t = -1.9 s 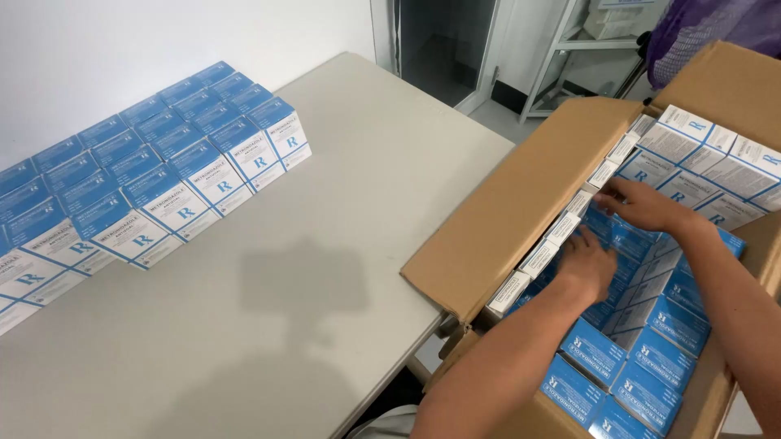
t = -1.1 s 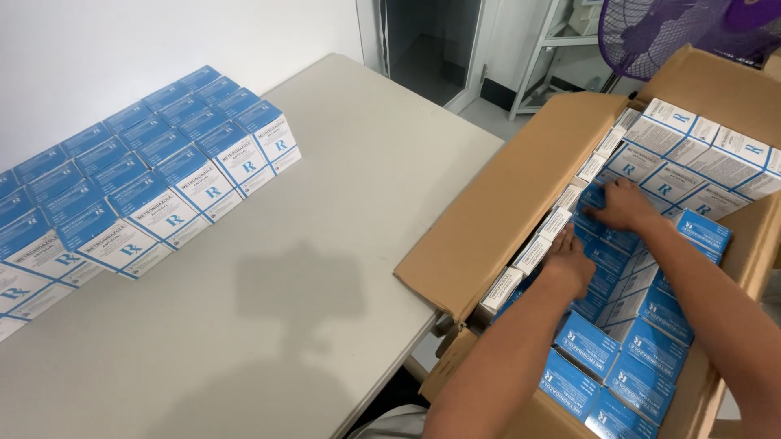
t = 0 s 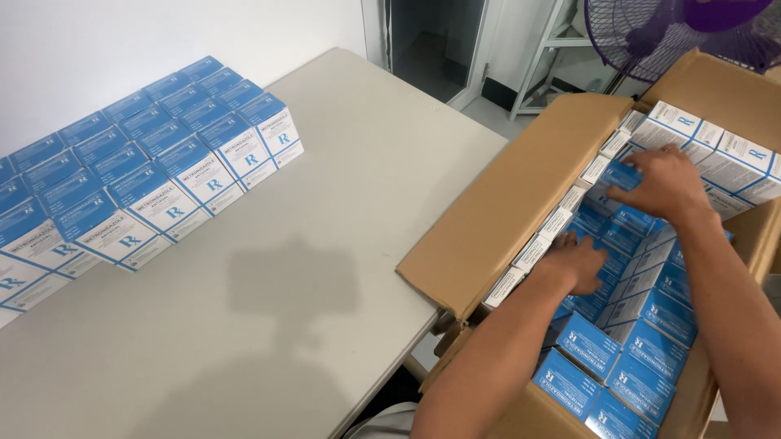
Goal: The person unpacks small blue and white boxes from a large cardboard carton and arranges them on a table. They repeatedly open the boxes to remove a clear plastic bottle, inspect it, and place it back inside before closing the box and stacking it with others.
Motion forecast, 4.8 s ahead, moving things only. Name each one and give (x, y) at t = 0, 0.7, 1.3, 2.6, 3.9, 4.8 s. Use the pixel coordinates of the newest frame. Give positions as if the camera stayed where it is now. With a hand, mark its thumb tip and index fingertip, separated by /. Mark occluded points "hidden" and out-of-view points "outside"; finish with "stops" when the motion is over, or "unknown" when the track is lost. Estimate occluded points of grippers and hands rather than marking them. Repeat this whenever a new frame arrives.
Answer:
blue and white medicine box: (620, 182) (691, 144) (249, 144) (163, 253) (168, 249) (137, 255)
left hand: (585, 279)/(604, 256) (690, 204)/(642, 159) (253, 185)/(230, 146) (122, 255)/(153, 263) (139, 258)/(139, 248) (113, 271)/(104, 244)
right hand: (610, 196)/(627, 167) (736, 118)/(737, 85) (250, 128)/(232, 74) (164, 222)/(151, 214) (152, 271)/(139, 233) (160, 285)/(114, 234)

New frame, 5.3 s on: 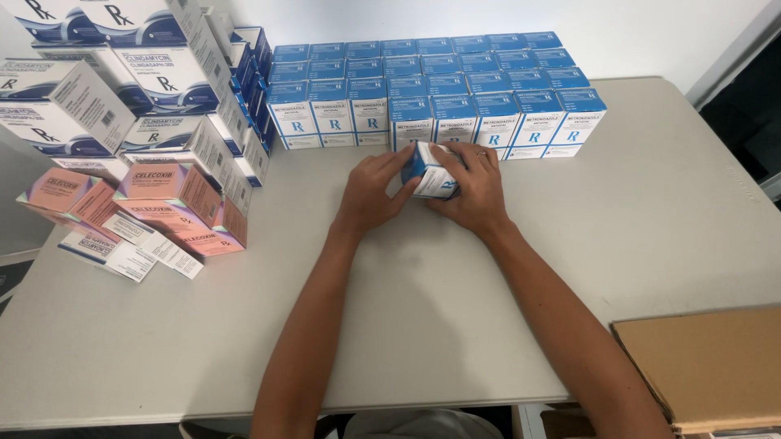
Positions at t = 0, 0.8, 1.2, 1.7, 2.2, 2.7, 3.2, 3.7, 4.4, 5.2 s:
blue and white medicine box: (432, 172) (423, 187) (432, 194) (437, 199) (438, 194) (438, 187) (438, 185) (441, 187) (438, 192) (433, 194)
clear plastic bottle: hidden hidden hidden hidden hidden hidden (440, 172) (440, 172) (440, 172) (425, 150)
left hand: (419, 183)/(412, 144) (384, 116)/(395, 108) (394, 128)/(394, 118) (443, 181)/(446, 153) (431, 202)/(439, 146) (438, 180)/(442, 153) (410, 154)/(400, 149) (422, 162)/(408, 180) (427, 186)/(430, 171) (422, 132)/(414, 106)
right hand: (428, 201)/(433, 149) (432, 136)/(427, 105) (428, 143)/(423, 126) (441, 161)/(436, 158) (450, 205)/(446, 160) (444, 196)/(441, 145) (468, 164)/(472, 144) (462, 162)/(472, 177) (454, 210)/(450, 145) (447, 208)/(440, 147)

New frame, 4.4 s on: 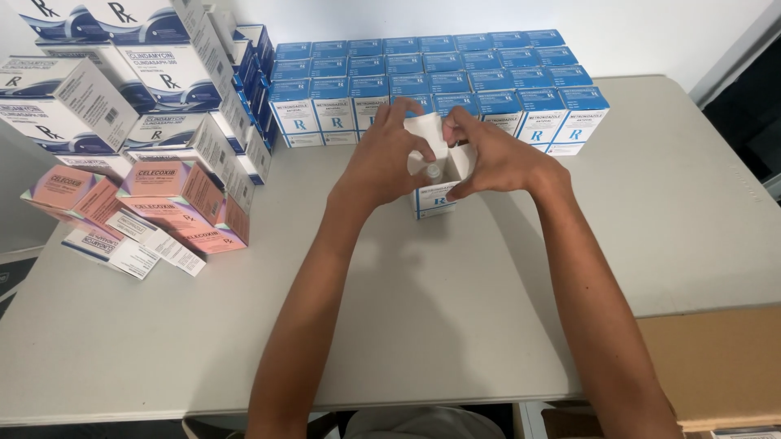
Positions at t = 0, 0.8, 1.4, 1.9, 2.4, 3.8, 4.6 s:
clear plastic bottle: (433, 172) (422, 143) (429, 130) (437, 99) (441, 100) (438, 96) (425, 129)
left hand: (426, 180)/(429, 165) (420, 125)/(412, 99) (421, 99)/(415, 86) (426, 108)/(428, 95) (422, 106)/(420, 88) (419, 109)/(416, 80) (422, 121)/(424, 91)
right hand: (452, 204)/(448, 139) (445, 202)/(439, 140) (427, 160)/(423, 103) (445, 124)/(446, 74) (460, 116)/(453, 74) (448, 115)/(451, 83) (419, 171)/(425, 95)

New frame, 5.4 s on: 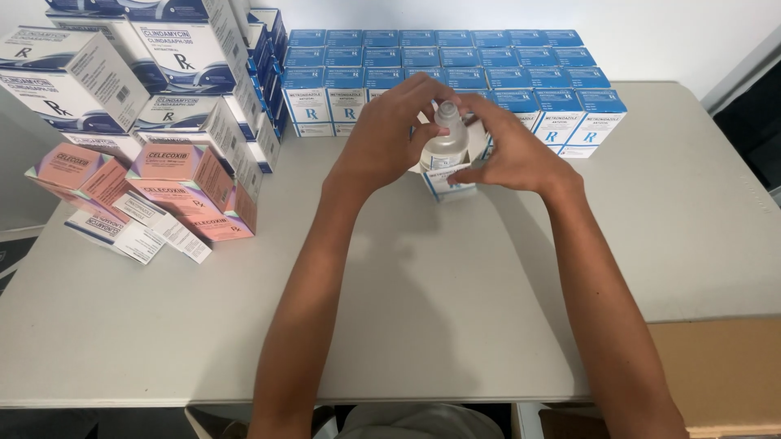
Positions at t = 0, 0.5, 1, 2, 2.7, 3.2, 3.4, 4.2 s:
blue and white medicine box: (449, 174) (454, 115) (460, 108) (456, 109) (455, 112) (444, 125) (441, 145) (439, 172)
clear plastic bottle: (447, 139) (454, 111) (457, 111) (449, 114) (449, 114) (445, 115) (440, 130) hidden
left hand: (446, 130)/(452, 104) (448, 113)/(455, 84) (447, 121)/(452, 99) (450, 130)/(450, 110) (443, 123)/(447, 109) (398, 79)/(402, 53) (429, 120)/(418, 84) (431, 149)/(416, 111)
right hand: (452, 188)/(449, 104) (451, 153)/(465, 74) (451, 140)/(482, 72) (445, 138)/(480, 81) (446, 136)/(475, 94) (447, 144)/(500, 108) (440, 158)/(487, 120) (452, 165)/(452, 143)

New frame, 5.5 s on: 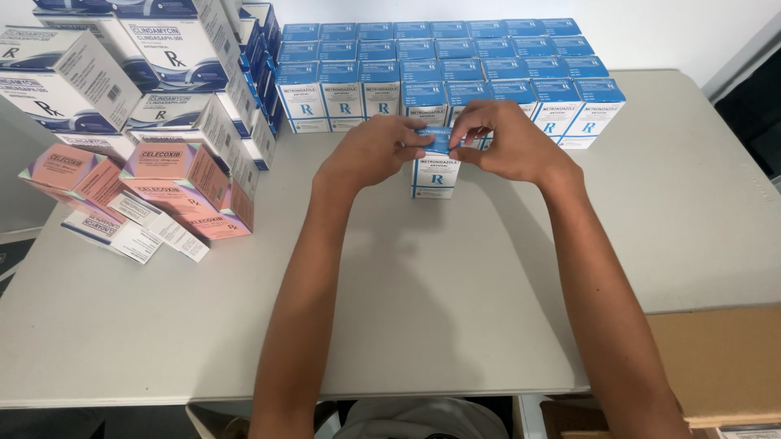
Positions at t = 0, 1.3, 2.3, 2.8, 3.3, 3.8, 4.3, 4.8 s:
blue and white medicine box: (434, 166) (369, 121) (382, 116) (385, 126) stops
left hand: (424, 154)/(435, 142) (335, 119)/(345, 110) (355, 128)/(361, 98) (578, 189)/(591, 143) outside outside outside outside
right hand: (450, 159)/(452, 146) (381, 150)/(377, 106) (401, 149)/(393, 79) (659, 84)/(678, 36) outside outside outside outside

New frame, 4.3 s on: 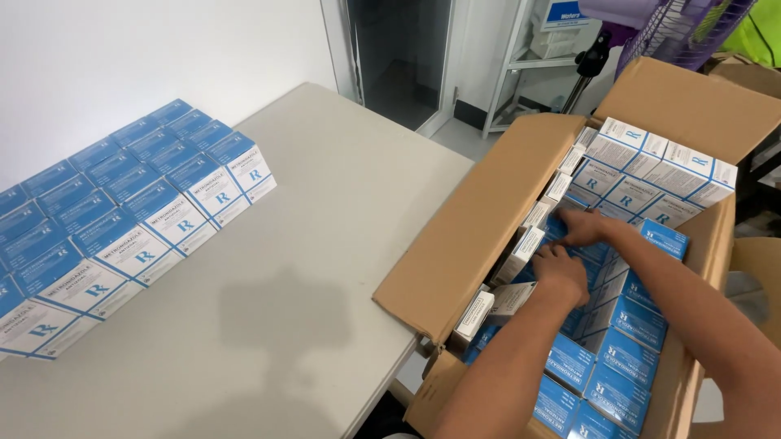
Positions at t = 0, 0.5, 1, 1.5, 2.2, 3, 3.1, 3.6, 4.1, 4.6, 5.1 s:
blue and white medicine box: (556, 228) (577, 212) (599, 123) (217, 233) (138, 307) (149, 311) (150, 310) (154, 313) (159, 314) (158, 313) (127, 312)
left hand: (576, 293)/(569, 258) (599, 287)/(559, 221) (596, 184)/(543, 89) (227, 269)/(161, 183) (112, 315)/(115, 303) (112, 322)/(122, 317) (115, 323)/(125, 319) (121, 326)/(132, 318) (127, 328)/(135, 323) (123, 326)/(134, 320) (89, 322)/(127, 315)
right hand: (550, 247)/(554, 216) (574, 228)/(578, 194) (673, 114)/(628, 109) (240, 242)/(208, 184) (127, 273)/(127, 284) (130, 274)/(137, 298) (130, 273)/(143, 297) (132, 278)/(139, 296) (139, 279)/(150, 296) (137, 276)/(146, 295) (125, 273)/(116, 288)

